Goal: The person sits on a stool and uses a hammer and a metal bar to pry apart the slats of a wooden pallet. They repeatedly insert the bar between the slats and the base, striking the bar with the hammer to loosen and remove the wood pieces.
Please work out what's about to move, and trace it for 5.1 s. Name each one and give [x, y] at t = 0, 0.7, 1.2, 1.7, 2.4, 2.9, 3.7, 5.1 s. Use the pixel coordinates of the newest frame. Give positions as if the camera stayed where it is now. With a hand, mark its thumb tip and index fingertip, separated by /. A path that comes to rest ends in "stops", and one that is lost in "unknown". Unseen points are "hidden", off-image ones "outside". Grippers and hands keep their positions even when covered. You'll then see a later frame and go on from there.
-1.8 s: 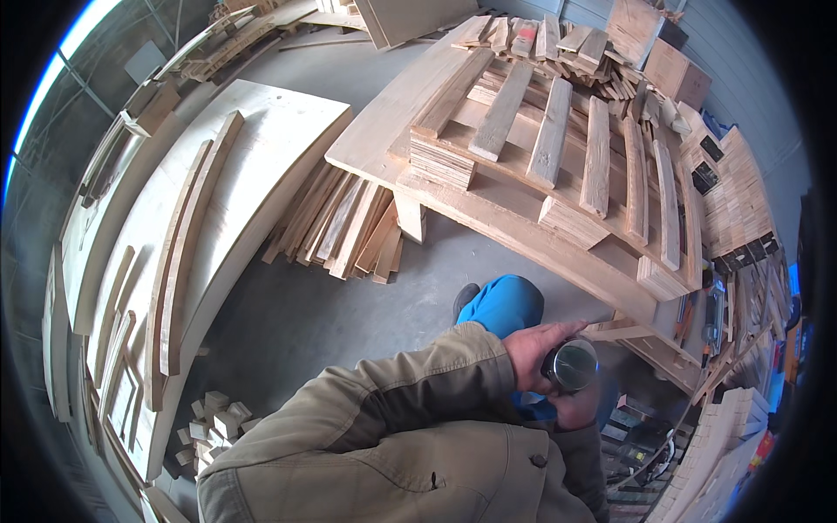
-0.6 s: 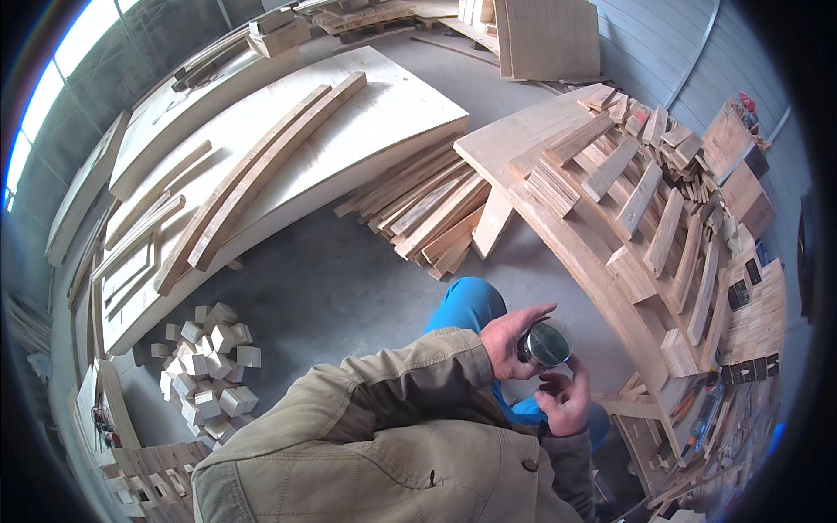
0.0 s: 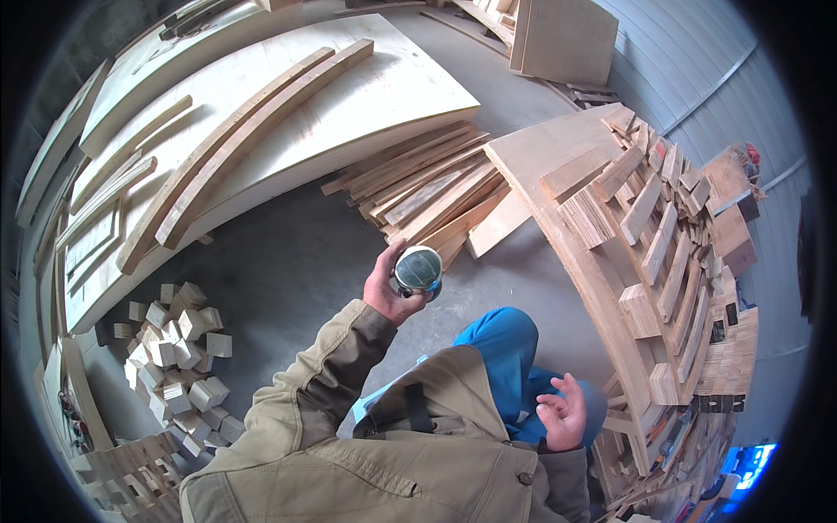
glass tumbler with metal lid: [418, 271] [295, 281] [269, 281] [264, 201] [261, 166] [264, 158] stops
left hand: [427, 295]/[402, 240] [314, 293]/[257, 259] [291, 291]/[238, 264] [277, 208]/[241, 201] [267, 169]/[240, 169] [269, 172]/[239, 169] [315, 325]/[308, 325] [315, 311]/[321, 323]
right hand: [540, 409]/[567, 375] [519, 346]/[535, 313] [521, 335]/[535, 303] [512, 319]/[522, 292] [501, 291]/[507, 272] [508, 294]/[515, 277] [513, 311]/[522, 291] [516, 351]/[525, 334]

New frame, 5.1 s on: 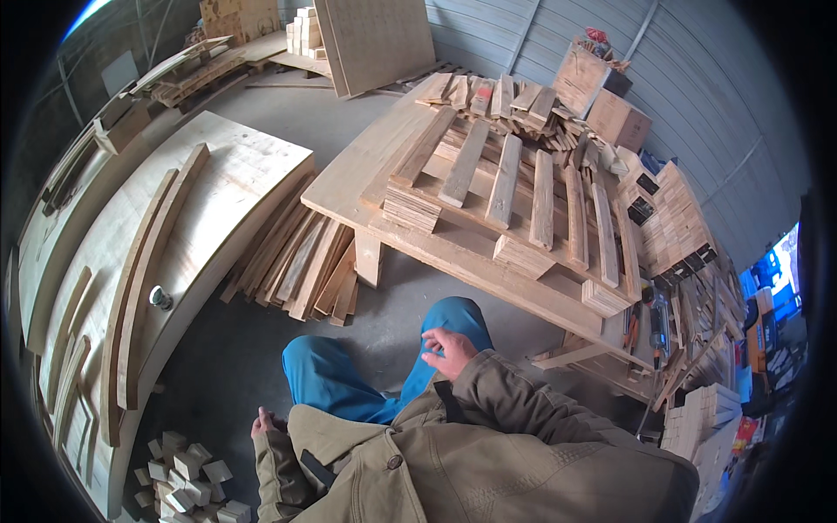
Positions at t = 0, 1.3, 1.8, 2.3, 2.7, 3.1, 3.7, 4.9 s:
red metal chisel bar: hidden [627, 278] [627, 278] [627, 278] [627, 278] [627, 278] [627, 278] [617, 322]
left hand: [257, 406]/[269, 414] [279, 323]/[277, 323] [460, 248]/[455, 228] [502, 230]/[503, 196] [495, 239]/[502, 207] [499, 241]/[505, 209] [493, 230]/[488, 203] [497, 229]/[492, 208]
right hand: [424, 357]/[425, 337] [474, 380]/[482, 364] [497, 388]/[505, 374] [512, 388]/[520, 377] [522, 393]/[533, 381] [562, 399]/[575, 390] [602, 349]/[613, 342] [606, 345]/[608, 341]

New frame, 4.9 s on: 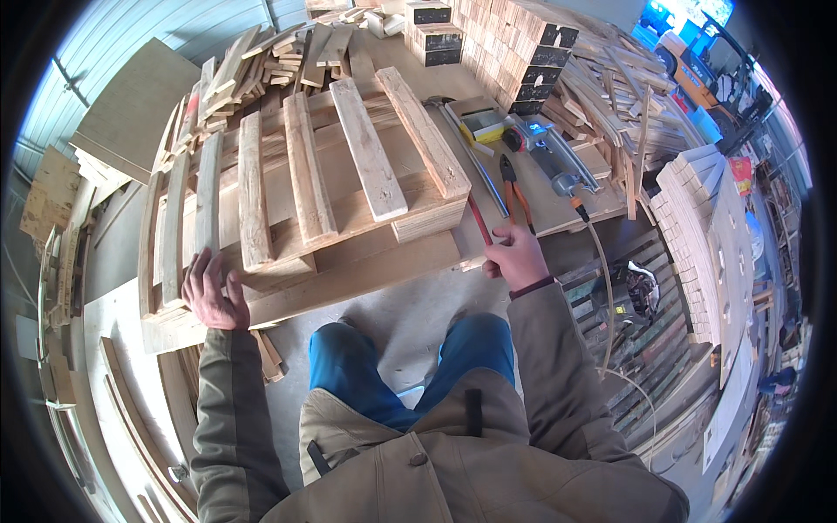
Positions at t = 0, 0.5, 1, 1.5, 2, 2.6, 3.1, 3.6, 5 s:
red metal chisel bar: [477, 218] [471, 277] [516, 263] [440, 268] [435, 285] [455, 271] [499, 281] [509, 257] [513, 248]
left hand: [233, 271]/[217, 252] [241, 269]/[225, 247] [240, 270]/[225, 248] [236, 272]/[221, 249] [300, 291]/[279, 254] [399, 309]/[405, 269] [461, 290]/[487, 248] [513, 265]/[486, 255] [521, 254]/[488, 249]
right hand: [488, 249]/[492, 237] [481, 321]/[475, 309] [525, 308]/[518, 314] [441, 330]/[446, 294] [408, 363]/[415, 309] [442, 343]/[435, 310] [521, 322]/[496, 301] [525, 238]/[535, 220] [489, 182]/[492, 193]

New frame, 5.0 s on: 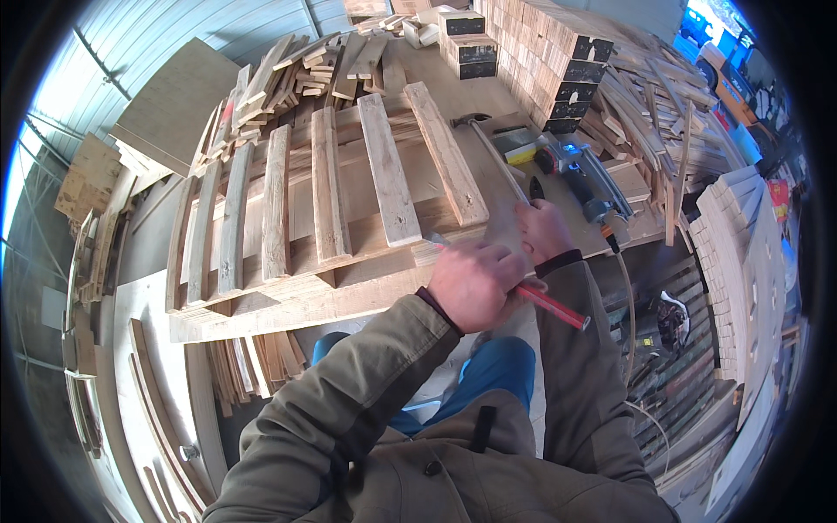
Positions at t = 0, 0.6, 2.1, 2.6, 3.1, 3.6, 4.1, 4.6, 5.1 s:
red metal chisel bar: [521, 288] [457, 298] [389, 385] [376, 385] [505, 397] [446, 387] [449, 386] [528, 363] [532, 363]
claw hammer with steel handle: [502, 166] [522, 234] [395, 359] [396, 381] [392, 373] [390, 375] [377, 381] [389, 378] [312, 176]
left hand: [535, 290]/[499, 283] [483, 284]/[477, 266] [376, 359]/[406, 332] [403, 397]/[421, 358] [386, 391]/[384, 338] [403, 403]/[406, 356] [349, 391]/[350, 360] [308, 373]/[302, 368] [226, 238]/[213, 235]
right hand: [516, 206]/[519, 217] [556, 301]/[547, 302] [453, 397]/[470, 379] [404, 416]/[410, 399] [480, 401]/[486, 397] [446, 408]/[448, 399] [451, 407]/[455, 399] [497, 377]/[496, 365] [506, 380]/[498, 376]

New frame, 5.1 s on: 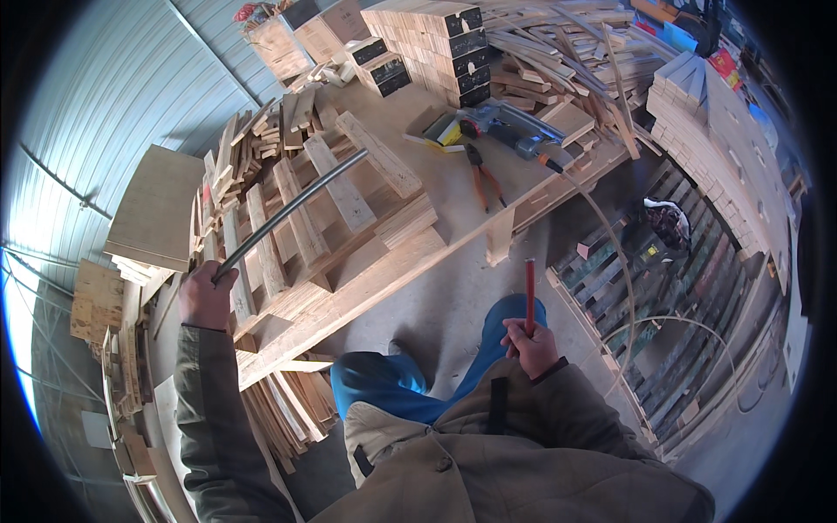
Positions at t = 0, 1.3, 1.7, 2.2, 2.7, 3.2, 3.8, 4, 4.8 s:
red metal chisel bar: [530, 301] [516, 304] [490, 237] [438, 213] [461, 234] [503, 283] [484, 246] [479, 220] hidden
claw hammer with steel handle: [285, 211] [302, 212] [295, 215] [297, 216] [298, 218] [299, 224] stops
left hand: [232, 275]/[222, 276] [244, 245]/[237, 236] [225, 221]/[218, 209] [223, 222]/[228, 241] [224, 229]/[230, 244] [231, 239]/[237, 256] [228, 240]/[236, 253] [227, 243]/[234, 257] [227, 249]/[234, 261]
right hand: [512, 324]/[505, 325] [506, 327]/[508, 332] [492, 270]/[497, 278] [456, 243]/[456, 237] [451, 260]/[455, 264] [475, 284]/[475, 279] [478, 268]/[470, 244] [479, 232]/[468, 219] [448, 183]/[452, 179]

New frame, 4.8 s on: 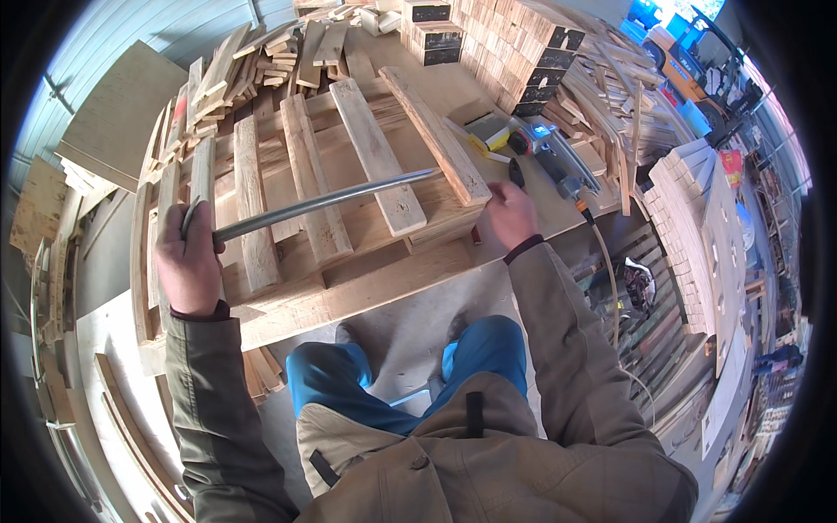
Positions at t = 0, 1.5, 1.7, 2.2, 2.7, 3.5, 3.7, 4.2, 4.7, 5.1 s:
claw hammer with steel handle: [320, 201] [330, 204] [329, 205] [328, 204] [323, 205] [349, 199] [346, 200] [343, 198] [262, 228] [252, 239]
wooden pallet slat: [435, 135] [440, 110] [440, 108] [444, 110] [446, 112] [462, 154] [455, 151] [465, 166] stops
left hand: [201, 205]/[208, 225] [220, 215]/[228, 231] [221, 216]/[229, 229] [226, 215]/[231, 233] [229, 214]/[235, 229] [225, 216]/[232, 229] [224, 216]/[232, 228] [226, 211]/[232, 223] [143, 262]/[152, 275] [136, 264]/[146, 278]
right hand: [485, 193]/[487, 190] [449, 182]/[468, 154] [451, 182]/[470, 151] [457, 179]/[478, 151] [472, 166]/[482, 150] [485, 205]/[497, 186] [478, 214]/[489, 193] [508, 254]/[521, 238] [516, 307]/[524, 294] [509, 309]/[516, 293]

